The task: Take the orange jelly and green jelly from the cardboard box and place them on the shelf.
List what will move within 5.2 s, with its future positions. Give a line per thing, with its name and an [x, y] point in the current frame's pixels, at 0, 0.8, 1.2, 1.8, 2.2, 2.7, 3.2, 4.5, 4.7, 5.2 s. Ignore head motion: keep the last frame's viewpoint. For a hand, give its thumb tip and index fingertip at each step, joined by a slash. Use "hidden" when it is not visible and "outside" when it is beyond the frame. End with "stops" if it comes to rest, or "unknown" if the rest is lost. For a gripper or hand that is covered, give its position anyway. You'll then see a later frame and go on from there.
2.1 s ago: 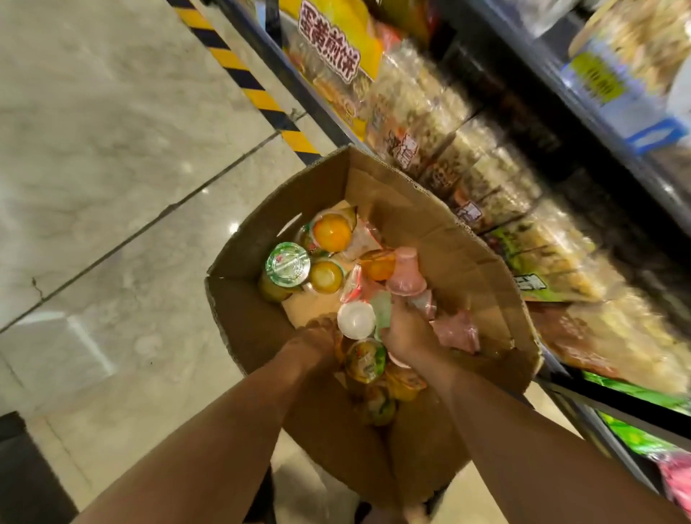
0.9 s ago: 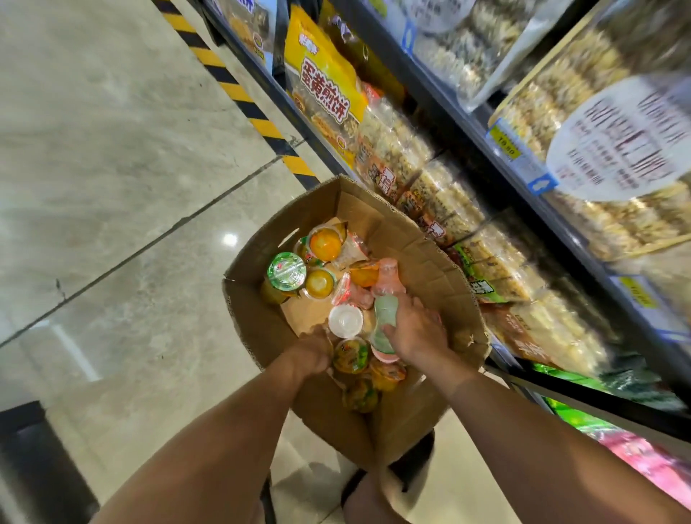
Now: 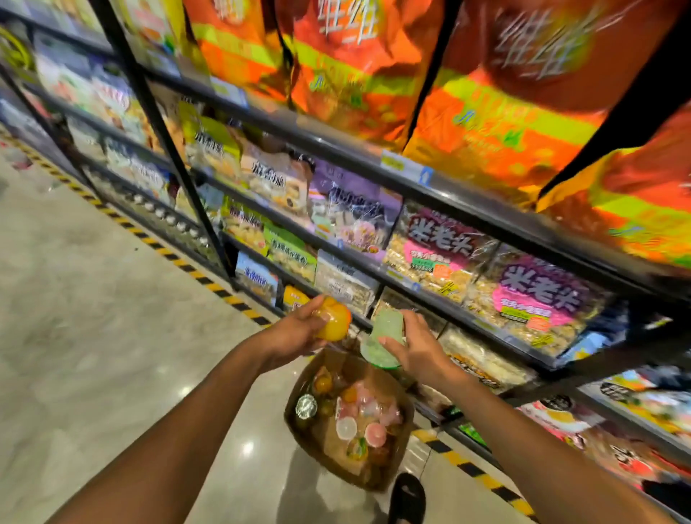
green jelly cup: [383, 337] outside outside hidden hidden outside outside hidden hidden hidden
orange jelly cup: [333, 320] [680, 325] outside outside outside outside outside outside outside outside
left hand: [327, 319]/[333, 293] outside outside outside outside outside outside outside outside outside
right hand: [382, 339]/[393, 318] outside outside unknown

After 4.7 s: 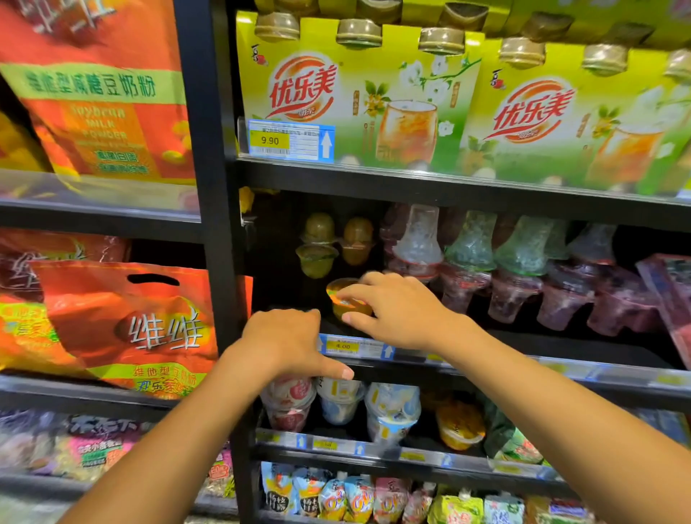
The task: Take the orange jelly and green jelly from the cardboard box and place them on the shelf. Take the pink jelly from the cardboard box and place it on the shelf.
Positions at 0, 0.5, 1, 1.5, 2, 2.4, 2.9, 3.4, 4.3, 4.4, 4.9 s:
orange jelly cup: [349, 299] [353, 276] [359, 268] stops
left hand: [354, 371]/[317, 315] [344, 368]/[315, 324] [346, 371]/[315, 325] [345, 369]/[313, 329] [344, 369]/[311, 332] [345, 372]/[317, 325] [339, 495]/[332, 407] outside outside outside outside
right hand: [343, 314]/[338, 289] [333, 295]/[348, 300] [349, 290]/[349, 282] [323, 285]/[349, 258] [331, 292]/[347, 264] [341, 309]/[348, 286] [401, 486]/[397, 438] outside outside outside outside

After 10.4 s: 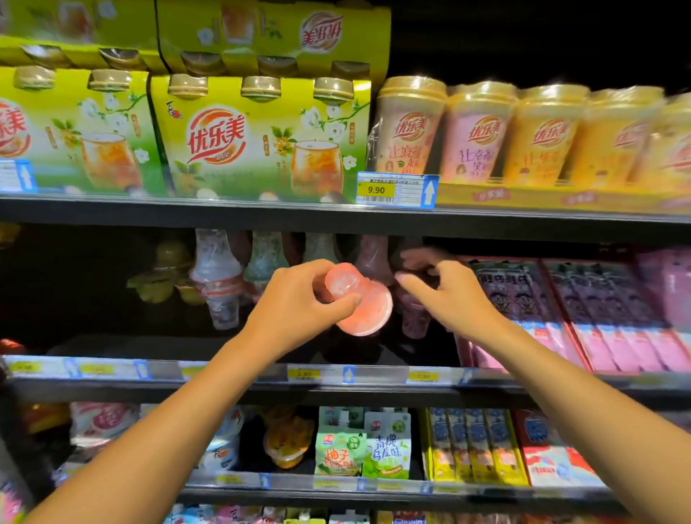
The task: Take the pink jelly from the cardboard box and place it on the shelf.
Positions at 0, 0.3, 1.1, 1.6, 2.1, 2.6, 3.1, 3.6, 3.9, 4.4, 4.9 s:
pink jelly cup: [357, 298] [408, 284] [421, 267] stops
left hand: [358, 298]/[351, 289] [414, 287]/[392, 284] [386, 377]/[363, 361] [384, 378]/[362, 357] [385, 377]/[364, 358] [385, 378]/[363, 356] [385, 378]/[362, 355] [384, 377]/[362, 356] [384, 378]/[362, 356] [384, 378]/[363, 356] [362, 389]/[348, 354]
right hand: [394, 285]/[401, 262] [403, 303]/[418, 270] [420, 267]/[438, 264] [421, 271]/[439, 251] [420, 267]/[440, 248] [413, 254]/[433, 242] [409, 259]/[432, 243] [408, 268]/[435, 248] [407, 267]/[434, 244] [427, 288]/[452, 274] [405, 376]/[404, 355]

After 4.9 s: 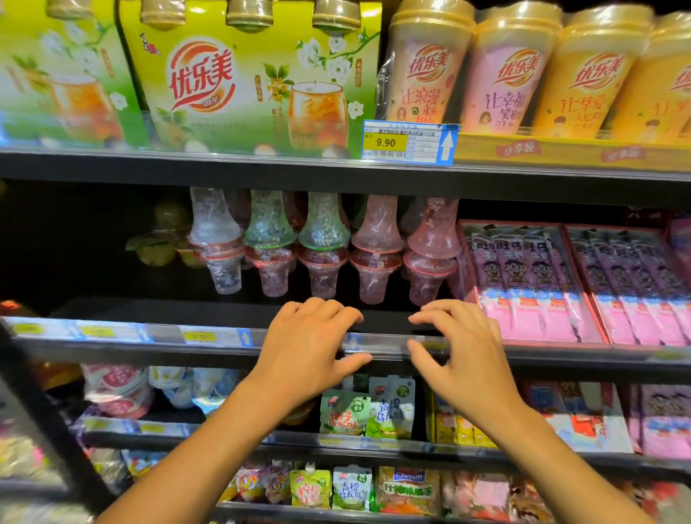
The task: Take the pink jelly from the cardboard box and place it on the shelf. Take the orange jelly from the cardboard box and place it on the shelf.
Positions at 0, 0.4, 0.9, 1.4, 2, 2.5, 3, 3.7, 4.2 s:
left hand: [368, 357]/[354, 321] [182, 480]/[183, 423] outside outside outside outside outside outside outside
right hand: [414, 345]/[413, 324] [237, 456]/[236, 420] outside outside outside outside outside outside outside

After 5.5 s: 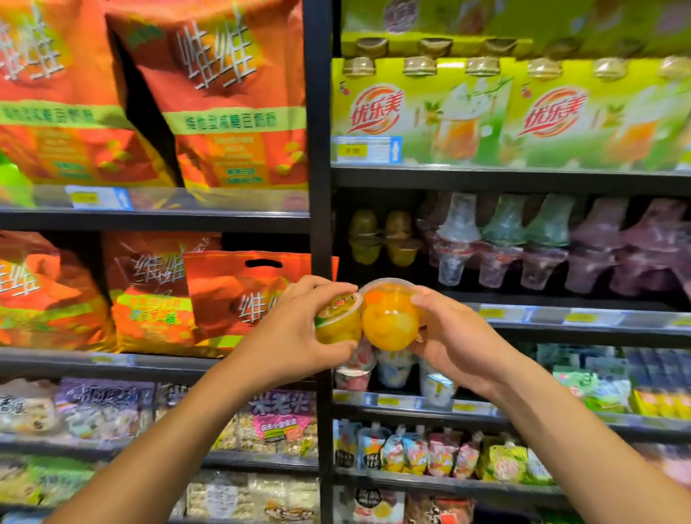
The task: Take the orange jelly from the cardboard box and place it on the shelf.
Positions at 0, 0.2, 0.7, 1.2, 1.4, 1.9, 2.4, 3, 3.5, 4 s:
orange jelly cup: [390, 316] [425, 301] [430, 270] [393, 242] [375, 233] [363, 232] [369, 228] stops
yellow-orange jelly cup with printed lid: [339, 319] [376, 307] [380, 292] [366, 298] [366, 302] [368, 292] [391, 269] [412, 249] [401, 235] [399, 228]
left hand: [358, 347]/[363, 287] [398, 333]/[399, 275] [397, 314]/[394, 259] [380, 319]/[380, 264] [382, 320]/[381, 265] [392, 309]/[385, 258] [415, 286]/[394, 250] [426, 231]/[407, 242] [437, 317]/[402, 287] [418, 318]/[394, 305]
right hand: [412, 298]/[385, 290] [443, 285]/[425, 282] [435, 256]/[424, 254] [380, 253]/[394, 222] [367, 246]/[376, 212] [359, 246]/[365, 218] [387, 228]/[377, 231] [413, 273]/[415, 226] [403, 243]/[419, 223] [405, 226]/[412, 234]

